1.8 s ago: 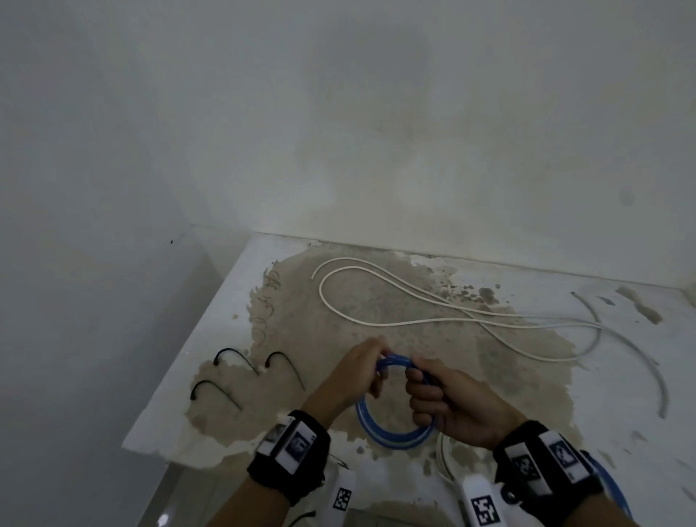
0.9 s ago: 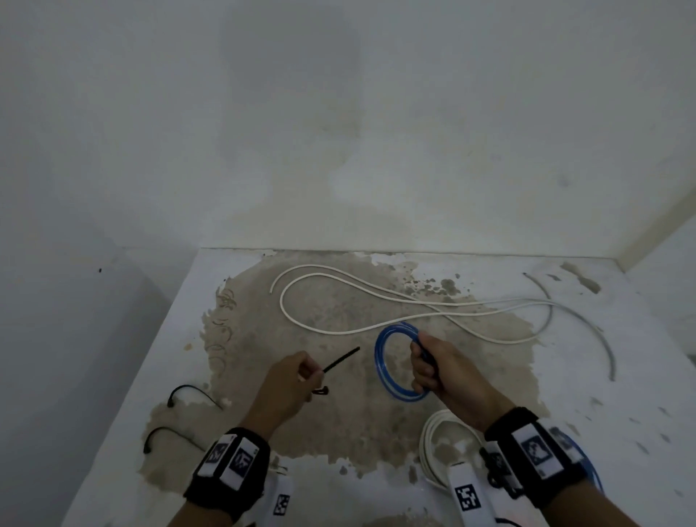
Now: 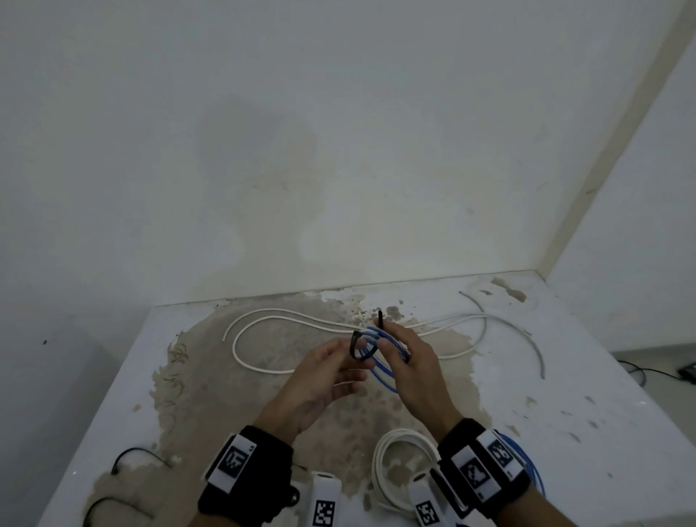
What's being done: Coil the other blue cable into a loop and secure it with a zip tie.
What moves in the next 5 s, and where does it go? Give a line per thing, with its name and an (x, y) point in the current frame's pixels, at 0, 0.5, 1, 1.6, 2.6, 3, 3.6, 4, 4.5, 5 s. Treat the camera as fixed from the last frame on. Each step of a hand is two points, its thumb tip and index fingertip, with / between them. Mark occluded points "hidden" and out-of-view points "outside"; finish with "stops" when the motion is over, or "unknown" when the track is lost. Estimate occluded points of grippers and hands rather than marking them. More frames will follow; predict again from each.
coiled blue cable: (385, 360) (396, 363) (394, 376) (392, 373) (390, 379) (391, 380) (392, 378) (396, 385) (390, 386) (381, 384)
black zip tie: (367, 341) (387, 327) (389, 322) (378, 325) (377, 332) (379, 334) (376, 335) (383, 346) (408, 350) (407, 344)
left hand: (354, 342)/(368, 346) (376, 342)/(385, 353) (378, 335)/(387, 346) (373, 337)/(378, 340) (369, 335)/(384, 341) (373, 339)/(387, 349) (368, 339)/(386, 348) (379, 348)/(392, 365) (375, 353)/(383, 333) (368, 345)/(383, 321)
right hand: (382, 340)/(376, 321) (389, 345)/(386, 317) (398, 339)/(389, 319) (396, 333)/(390, 319) (395, 341)/(388, 330) (393, 343)/(386, 330) (392, 343)/(385, 329) (393, 351)/(386, 337) (409, 347)/(396, 335) (404, 342)/(391, 330)

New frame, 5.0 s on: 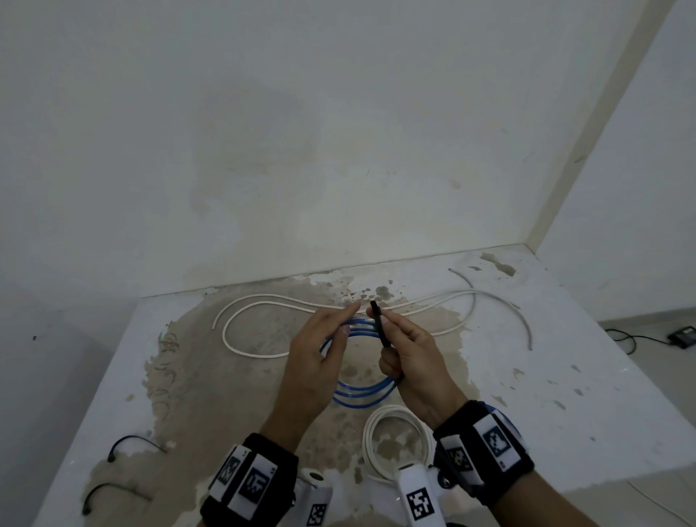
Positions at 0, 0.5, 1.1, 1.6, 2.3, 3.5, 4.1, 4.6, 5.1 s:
coiled blue cable: (360, 363) (360, 370) (359, 377) (362, 366) (369, 365) (368, 376) (373, 368) (371, 380) (371, 383)
black zip tie: (378, 323) (377, 327) (363, 319) (360, 317) (369, 312) (369, 324) (377, 325) stops
left hand: (346, 325)/(360, 301) (343, 325)/(353, 299) (354, 322)/(353, 292) (361, 324)/(366, 308) (368, 328)/(373, 317) (374, 336)/(376, 315) (384, 337)/(378, 310) (381, 338)/(385, 323) (369, 328)/(377, 333)
right hand: (383, 321)/(370, 309) (380, 319)/(358, 323) (374, 317)/(359, 306) (371, 317)/(367, 323) (379, 314)/(370, 323) (393, 328)/(389, 342) (400, 326)/(398, 339) (379, 323)/(373, 320) (382, 313)/(376, 314)

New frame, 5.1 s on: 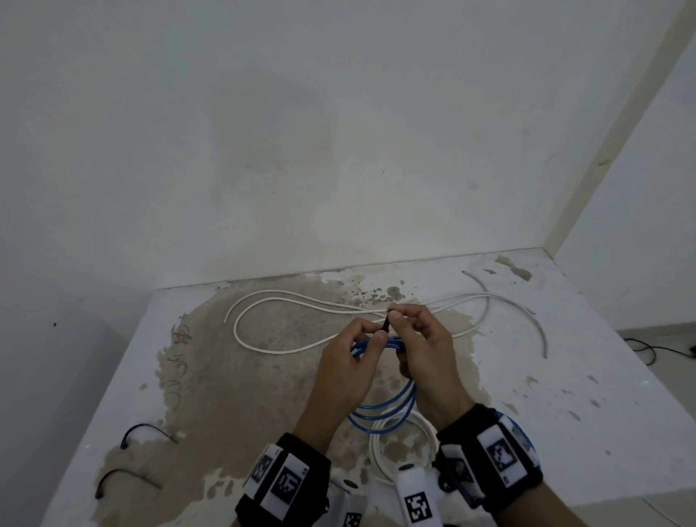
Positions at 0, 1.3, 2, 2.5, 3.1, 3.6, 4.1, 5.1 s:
coiled blue cable: (382, 386) (380, 384) (366, 353) (368, 364) (357, 369) (367, 356) (362, 361) (357, 366)
black zip tie: (387, 323) (377, 301) (322, 285) (347, 291) (358, 296) (380, 284) (377, 293) (364, 292)
left hand: (382, 330)/(389, 335) (381, 328)/(377, 343) (341, 303)/(345, 315) (357, 312)/(365, 322) (323, 294)/(342, 307) (337, 321)/(353, 307) (328, 325)/(353, 317) (345, 326)/(358, 321)
right hand: (395, 315)/(389, 316) (376, 289)/(377, 300) (389, 320)/(378, 307) (404, 318)/(390, 320) (380, 327)/(362, 326) (401, 319)/(380, 309) (385, 322)/(374, 327) (376, 324)/(366, 324)

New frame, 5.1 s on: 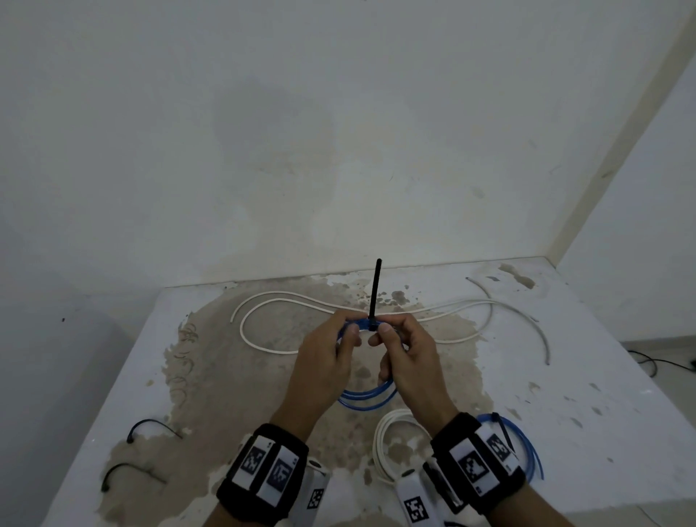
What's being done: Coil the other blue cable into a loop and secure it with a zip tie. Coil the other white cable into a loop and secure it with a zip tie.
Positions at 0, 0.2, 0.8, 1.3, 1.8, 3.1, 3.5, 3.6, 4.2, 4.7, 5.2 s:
coiled blue cable: (367, 364) (369, 378) (375, 430) (388, 436) (356, 448) hidden hidden hidden hidden (349, 436) (349, 436)
black zip tie: (375, 292) (370, 299) (378, 352) (385, 356) (374, 378) hidden hidden hidden hidden hidden hidden
long white cable: (291, 352) (291, 352) (291, 352) (291, 352) (291, 352) (384, 308) (391, 311) (402, 303) (401, 298) (435, 276) (379, 310)
left hand: (356, 325)/(369, 320) (352, 322)/(360, 319) (377, 366)/(378, 380) (386, 371)/(387, 387) (359, 391)/(364, 417) unknown
right hand: (385, 324)/(376, 323) (387, 328)/(374, 331) (388, 341)/(383, 354) (386, 349)/(390, 361) (379, 368)/(382, 384) (534, 349)/(541, 354) (546, 349)/(549, 353) (544, 342)/(547, 341) (421, 393)/(423, 399) (423, 331)/(427, 307) (405, 285)/(397, 294)

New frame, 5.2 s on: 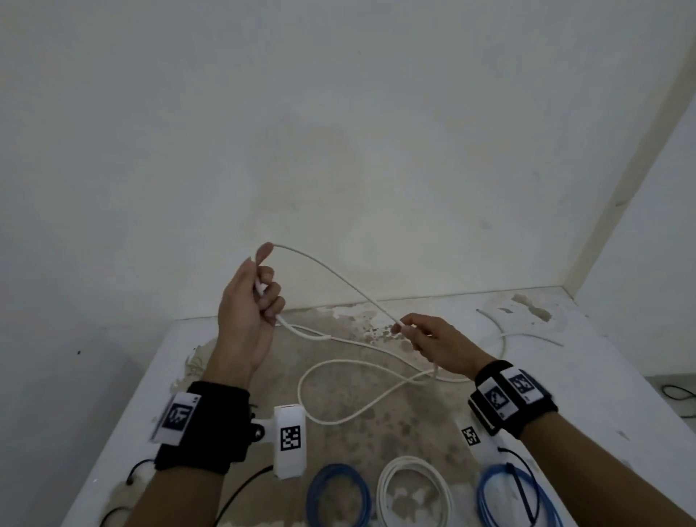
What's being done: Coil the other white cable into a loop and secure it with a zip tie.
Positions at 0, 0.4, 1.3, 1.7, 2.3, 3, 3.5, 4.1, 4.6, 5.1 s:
long white cable: (364, 364) (372, 369) (349, 260) (295, 254) (396, 310) (339, 286) (407, 339) (345, 285) (362, 292) (377, 312)
left hand: (255, 263)/(273, 248) (344, 282)/(358, 295) (247, 214)/(271, 201) (214, 211)/(240, 193) (376, 263)/(418, 273) (314, 240)/(332, 259) (401, 289)/(421, 316) (311, 240)/(329, 255) (344, 248)/(352, 269) (366, 259)/(370, 281)
right hand: (403, 326)/(395, 335) (374, 326)/(360, 332) (393, 257)/(386, 254) (402, 319)/(399, 318) (423, 241)/(407, 240) (400, 419)/(403, 410) (436, 280)/(424, 283) (409, 385)/(408, 376) (432, 343)/(424, 284) (427, 266)/(413, 238)

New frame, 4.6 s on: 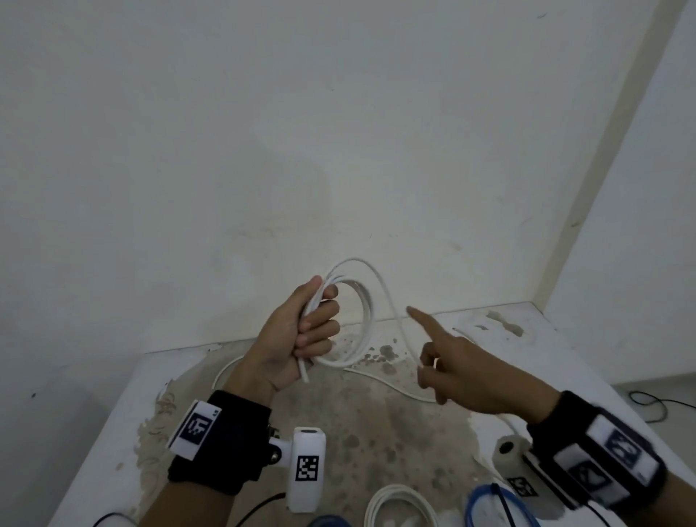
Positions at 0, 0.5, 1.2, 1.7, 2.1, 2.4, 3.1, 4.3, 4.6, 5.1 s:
long white cable: (341, 317) (358, 338) (374, 328) (343, 300) (332, 303) (369, 347) (332, 333) (385, 395) (394, 408) (389, 399)
left hand: (323, 276)/(331, 298) (345, 287)/(349, 309) (345, 281)/(360, 298) (304, 263)/(313, 278) (298, 262)/(316, 271) (371, 301)/(389, 326) (312, 289)/(321, 306) (380, 342)/(393, 367) (384, 348)/(393, 369) (358, 349)/(382, 372)
right hand: (412, 367)/(402, 309) (404, 291)/(390, 264) (390, 297)/(376, 307) (431, 297)/(420, 302) (398, 391)/(403, 399) (408, 318)/(394, 315) (392, 445)/(370, 411) (403, 331)/(409, 342) (418, 343)/(398, 329) (404, 346)/(393, 373)

